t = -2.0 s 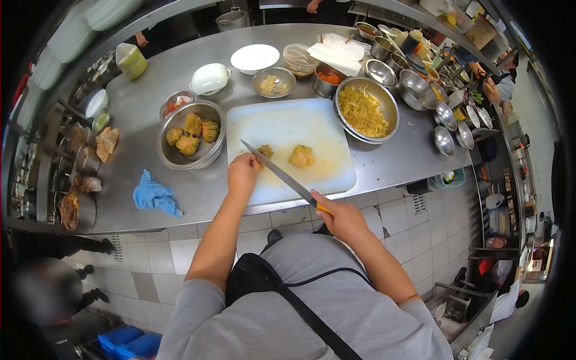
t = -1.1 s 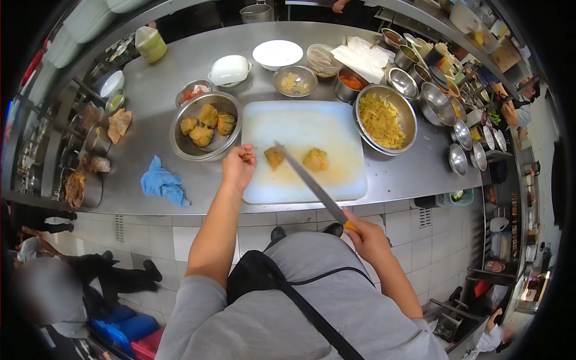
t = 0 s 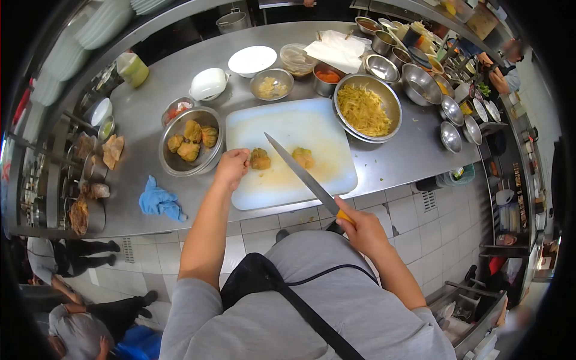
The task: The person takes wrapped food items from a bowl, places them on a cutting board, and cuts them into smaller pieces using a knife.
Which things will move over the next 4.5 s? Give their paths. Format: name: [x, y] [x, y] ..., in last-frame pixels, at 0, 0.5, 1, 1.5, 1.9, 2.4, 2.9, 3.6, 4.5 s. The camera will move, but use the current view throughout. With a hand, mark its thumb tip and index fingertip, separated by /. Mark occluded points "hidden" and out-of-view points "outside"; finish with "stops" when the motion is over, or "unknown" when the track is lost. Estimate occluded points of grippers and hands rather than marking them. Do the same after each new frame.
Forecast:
long knife with yellow handle: [308, 179] [305, 177] [299, 183] [281, 193] [280, 199] [261, 184] [272, 194] [400, 178] [480, 233]
yellow-green pickled vegetable chunk: [260, 159] [260, 159] [258, 163] [257, 174] stops
left hand: [249, 149]/[252, 152] [254, 143]/[255, 143] [249, 155]/[247, 155] [247, 170]/[246, 171] [247, 171]/[246, 170] [246, 172]/[245, 172] [240, 176]/[240, 176] [298, 167]/[298, 173] [496, 171]/[495, 174]
right hand: [339, 220]/[337, 196] [333, 216]/[332, 193] [329, 225]/[327, 202] [316, 232]/[312, 210] [314, 235]/[309, 212] [289, 213]/[284, 192] [311, 222]/[302, 205] [406, 224]/[418, 206] [471, 254]/[477, 252]

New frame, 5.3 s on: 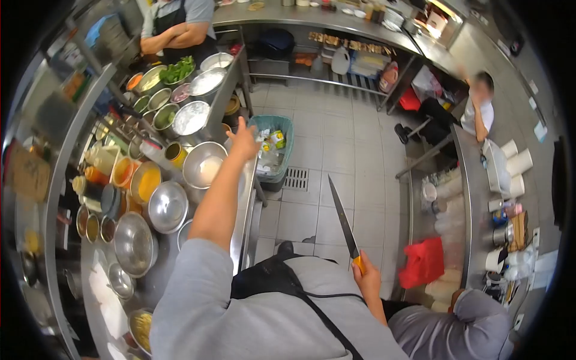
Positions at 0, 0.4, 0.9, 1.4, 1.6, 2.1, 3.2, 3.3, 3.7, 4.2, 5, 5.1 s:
long knife with yellow handle: [346, 227] [315, 239] [253, 310] outside outside outside outside outside outside outside outside outside
left hand: [257, 141]/[252, 125] [260, 285]/[257, 283] outside outside outside outside outside stops
right hand: [354, 263]/[362, 249] [337, 269]/[340, 254] [294, 324]/[285, 313] outside outside outside outside outside outside outside outside outside

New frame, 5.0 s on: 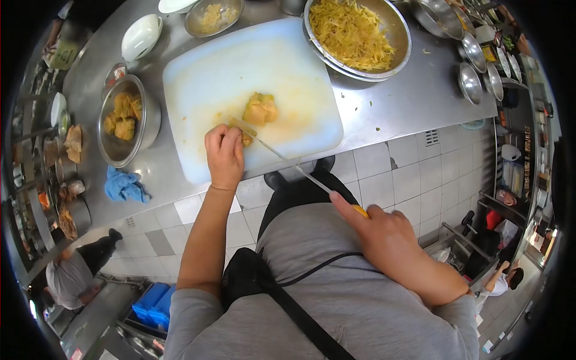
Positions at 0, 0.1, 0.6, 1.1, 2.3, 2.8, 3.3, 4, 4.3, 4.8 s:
long knife with yellow handle: [295, 166] [282, 153] [292, 166] [273, 146] [265, 143] [254, 131] [289, 166] [248, 134] [257, 134] [265, 150]
yellow-green pickled vegetable chunk: [241, 136] [241, 136] [241, 135] [241, 135] [241, 134] [239, 134] [239, 134] [240, 135] [206, 139] hidden
left hand: [238, 134]/[237, 129] [238, 133]/[237, 129] [237, 134]/[235, 128] [237, 133]/[235, 126] [236, 131]/[234, 126] [232, 131]/[228, 126] [233, 132]/[229, 127] [235, 131]/[231, 126] [198, 135]/[193, 132] [236, 123]/[242, 115]
right hand: [365, 225]/[333, 192] [346, 207]/[315, 175] [371, 230]/[338, 196] [339, 193]/[306, 167] [339, 199]/[305, 167] [321, 183]/[292, 151] [362, 229]/[328, 192] [310, 179]/[282, 150] [310, 176]/[291, 145] [323, 187]/[288, 160]

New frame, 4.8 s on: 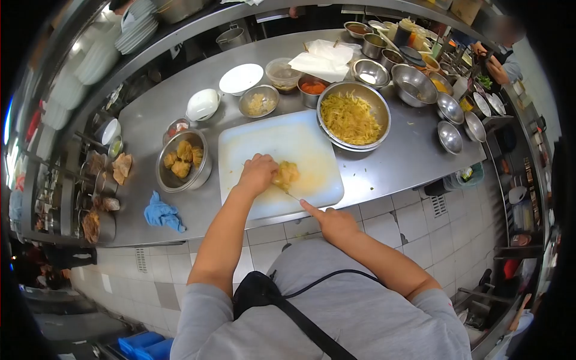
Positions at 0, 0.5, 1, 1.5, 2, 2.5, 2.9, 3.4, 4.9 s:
long knife with yellow handle: [288, 193] [291, 196] [294, 197] [291, 196] [286, 196] [290, 194] [314, 169] stops
left hand: [270, 176]/[275, 171] [274, 180]/[271, 176] [279, 174]/[277, 169] [293, 169]/[294, 168] [280, 182]/[278, 173] [265, 170]/[256, 159] [254, 190]/[242, 173] stops
right hand: [327, 222]/[303, 200] [328, 223]/[303, 204] [331, 224]/[306, 203] [330, 224]/[305, 204] [329, 226]/[303, 206] [326, 223]/[309, 204] [337, 208]/[333, 183] stops

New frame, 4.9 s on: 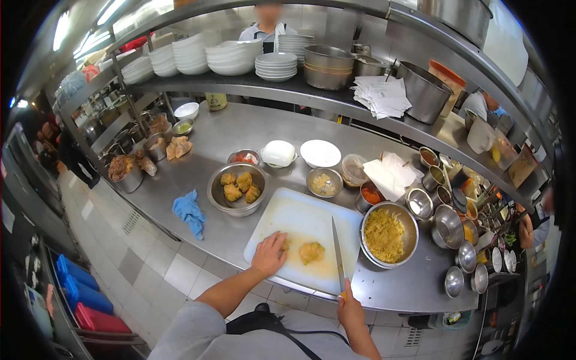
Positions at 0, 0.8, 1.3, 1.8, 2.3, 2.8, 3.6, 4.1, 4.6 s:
yellow-green pickled vegetable chunk: [283, 244] [283, 244] [281, 250] [276, 254] [277, 249] [278, 249] [284, 246] stops
left hand: [284, 251]/[285, 232] [286, 252]/[285, 233] [284, 254]/[281, 244] [287, 256]/[280, 251] [274, 237]/[272, 237] [286, 251]/[281, 239] [286, 250]/[288, 238] stops
right hand: [340, 299]/[349, 279] [339, 298]/[348, 278] [336, 298]/[347, 279] [341, 309]/[348, 282] [347, 310]/[350, 283] [342, 304]/[349, 281] [336, 297]/[350, 279] stops

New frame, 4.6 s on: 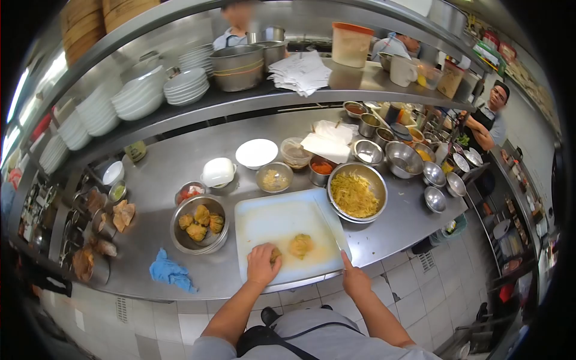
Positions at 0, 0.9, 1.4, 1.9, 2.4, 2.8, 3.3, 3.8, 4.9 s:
long knife with yellow handle: [333, 234] [340, 242] [297, 263] [307, 268] [307, 270] [306, 269] [302, 267] [288, 259] [303, 270]
right hand: [344, 272]/[345, 250] [352, 274]/[347, 251] [330, 292]/[321, 275] [342, 298]/[326, 279] [344, 298]/[325, 278] [342, 297]/[323, 277] [337, 297]/[319, 278] [327, 292]/[309, 272] [337, 299]/[319, 279]

